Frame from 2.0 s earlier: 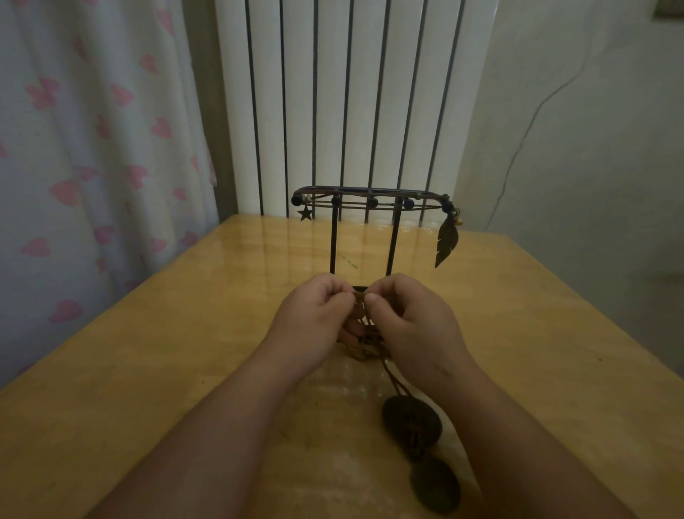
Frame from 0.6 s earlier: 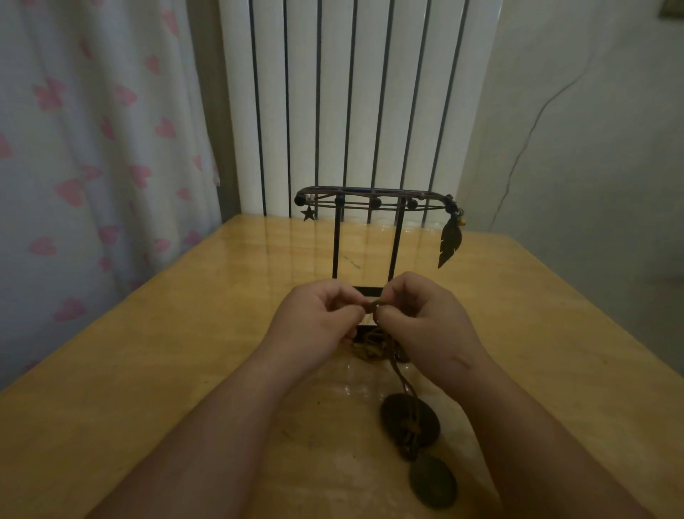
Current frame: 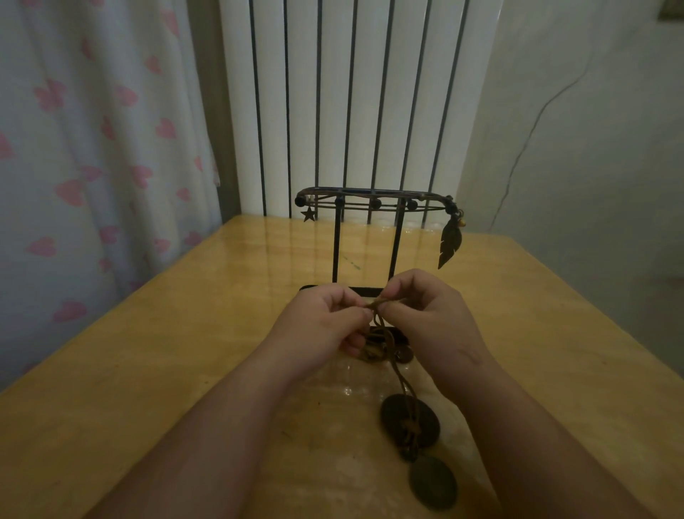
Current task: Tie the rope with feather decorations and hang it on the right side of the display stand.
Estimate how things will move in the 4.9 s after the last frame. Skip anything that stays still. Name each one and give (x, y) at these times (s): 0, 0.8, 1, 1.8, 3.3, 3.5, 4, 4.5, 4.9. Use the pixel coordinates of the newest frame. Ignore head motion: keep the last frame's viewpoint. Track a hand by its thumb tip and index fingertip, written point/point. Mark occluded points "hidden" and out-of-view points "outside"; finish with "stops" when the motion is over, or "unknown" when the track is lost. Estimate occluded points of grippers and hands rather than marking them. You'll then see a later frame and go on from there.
brown cord necklace with round pendants: (406, 415) (394, 396) (378, 371) (364, 370) (357, 369) stops
left hand: (367, 311)/(373, 314) (343, 301)/(345, 297) (344, 294)/(343, 289) (362, 300)/(375, 303) (335, 296)/(348, 293) (337, 297)/(350, 293) (339, 298)/(350, 295) (339, 307)/(354, 296) (338, 289)/(354, 291)
right hand: (380, 303)/(380, 297) (386, 289)/(382, 304) (399, 284)/(393, 315) (398, 290)/(390, 309) (411, 294)/(407, 289) (389, 274)/(380, 309) (365, 313)/(363, 327) (429, 258)/(405, 266) (421, 269)/(407, 268)

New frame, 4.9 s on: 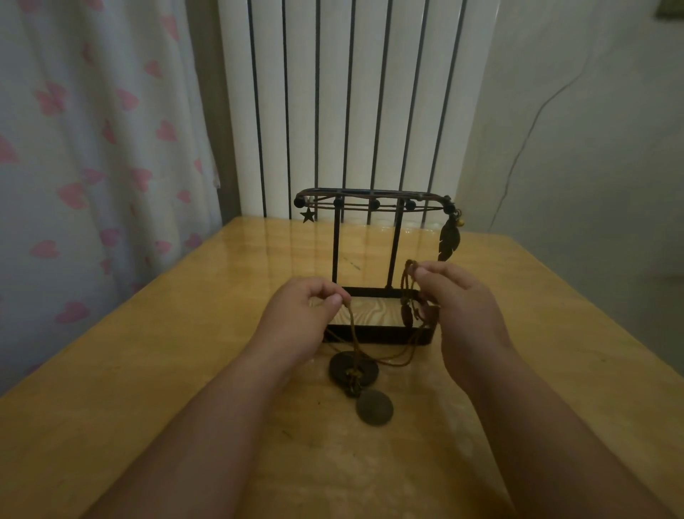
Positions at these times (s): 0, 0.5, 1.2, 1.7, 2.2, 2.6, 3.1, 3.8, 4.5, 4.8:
brown cord necklace with round pendants: (358, 367) (353, 359) (357, 362) (394, 354) (392, 428) stops
left hand: (338, 289)/(353, 291) (331, 282)/(349, 279) (329, 282)/(345, 286) (339, 286)/(353, 286) (350, 304)/(362, 298) (347, 309)/(360, 300) (356, 319)/(370, 315) (360, 325)/(362, 327) (360, 330)/(361, 333) (357, 332)/(358, 336)
right hand: (419, 269)/(405, 268) (411, 284)/(403, 257) (346, 356)/(351, 362) (373, 294)/(369, 337) (369, 332)/(362, 326) (358, 342)/(361, 342) (364, 329)/(366, 338) (367, 330)/(362, 343) (365, 335)/(362, 337) (363, 334)/(356, 334)

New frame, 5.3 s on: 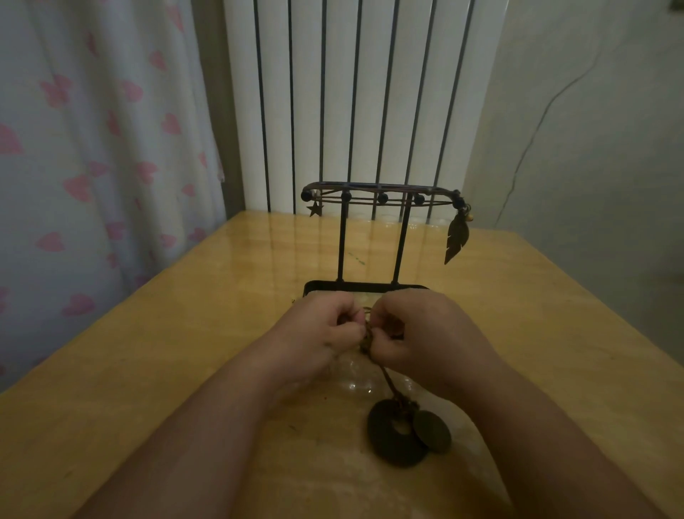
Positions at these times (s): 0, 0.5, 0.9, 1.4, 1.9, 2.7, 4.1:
brown cord necklace with round pendants: (400, 423) (399, 423) (399, 423) (400, 424) (398, 422) (392, 421) (388, 415)
left hand: (365, 328)/(365, 333) (364, 326)/(366, 330) (363, 330)/(369, 335) (363, 323)/(367, 329) (362, 331)/(369, 339) (363, 318)/(370, 332) (363, 313)/(366, 323)

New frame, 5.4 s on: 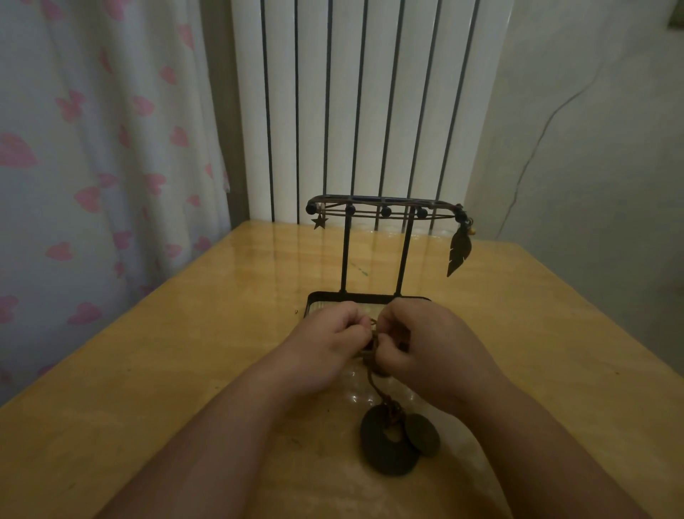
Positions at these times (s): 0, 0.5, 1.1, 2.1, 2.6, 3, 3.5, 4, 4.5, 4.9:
brown cord necklace with round pendants: (391, 428) (392, 428) (392, 427) (385, 419) (385, 418) (385, 415) (384, 413) (384, 410) (382, 410) (379, 406)
left hand: (370, 326)/(373, 338) (374, 328)/(378, 336) (369, 329)/(374, 339) (370, 323)/(376, 338) (369, 318)/(374, 333) (374, 317)/(379, 320) (368, 317)/(373, 327) (363, 316)/(371, 332) (355, 318)/(360, 332) (358, 315)/(364, 328)
right hand: (371, 333)/(373, 333) (370, 333)/(379, 333) (369, 335)/(372, 333) (373, 326)/(374, 329) (375, 320)/(374, 320) (379, 313)/(376, 312) (378, 318)/(369, 308) (376, 318)/(372, 298) (408, 318)/(394, 304) (412, 278)/(397, 306)

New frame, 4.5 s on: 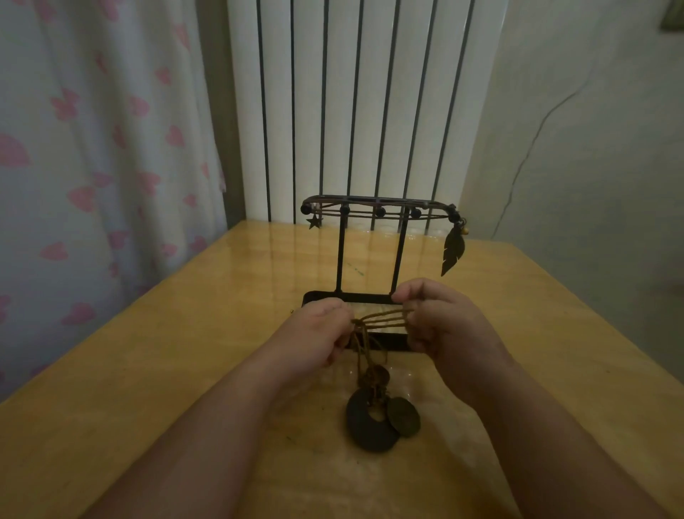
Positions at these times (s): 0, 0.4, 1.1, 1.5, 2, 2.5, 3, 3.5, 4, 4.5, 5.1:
brown cord necklace with round pendants: (375, 408) (373, 404) (374, 404) (373, 403) (369, 393) (367, 394) (364, 395) (363, 396) (366, 391) stops
left hand: (349, 317)/(354, 331) (352, 315)/(358, 327) (344, 319)/(350, 324) (348, 321)/(355, 315) (339, 308)/(350, 300) (348, 317)/(369, 319) (372, 318)/(380, 321) (368, 319)/(375, 328) (353, 315)/(371, 316) (358, 320)/(366, 317) (388, 330)/(391, 297)
right hand: (401, 317)/(387, 303) (405, 277)/(391, 305) (383, 302)/(382, 314) (395, 314)/(380, 302) (391, 301)/(372, 299) (420, 277)/(405, 262) (418, 288)/(417, 266) (390, 297)/(380, 276) (403, 289)/(385, 296) (429, 284)/(413, 286) (417, 300)/(414, 306)

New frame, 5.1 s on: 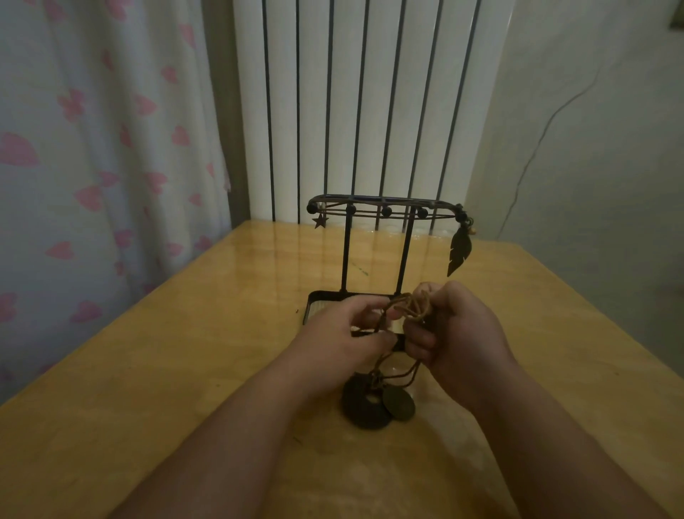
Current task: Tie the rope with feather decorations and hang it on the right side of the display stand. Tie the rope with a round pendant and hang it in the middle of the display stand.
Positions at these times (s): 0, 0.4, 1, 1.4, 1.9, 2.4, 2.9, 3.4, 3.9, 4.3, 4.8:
brown cord necklace with round pendants: (372, 392) (372, 391) (372, 391) (371, 393) (379, 386) (411, 382) (408, 405) (422, 410) (414, 383) (416, 378) (415, 370)
left hand: (394, 330)/(397, 297) (320, 280)/(335, 284) (297, 282)/(299, 284) (378, 316)/(386, 323) (306, 288)/(317, 299) (307, 304)/(300, 315) (343, 303)/(357, 309) (331, 293)/(353, 287) (318, 287)/(327, 292) (308, 271)/(313, 276) (277, 214)/(282, 211)
right hand: (424, 300)/(420, 307) (450, 282)/(441, 293) (436, 286)/(423, 276) (401, 299)/(393, 294) (442, 284)/(431, 279) (506, 281)/(491, 281) (347, 337)/(365, 283) (327, 329)/(331, 308) (372, 279)/(363, 312) (433, 226)/(411, 237) (419, 198)/(402, 203)

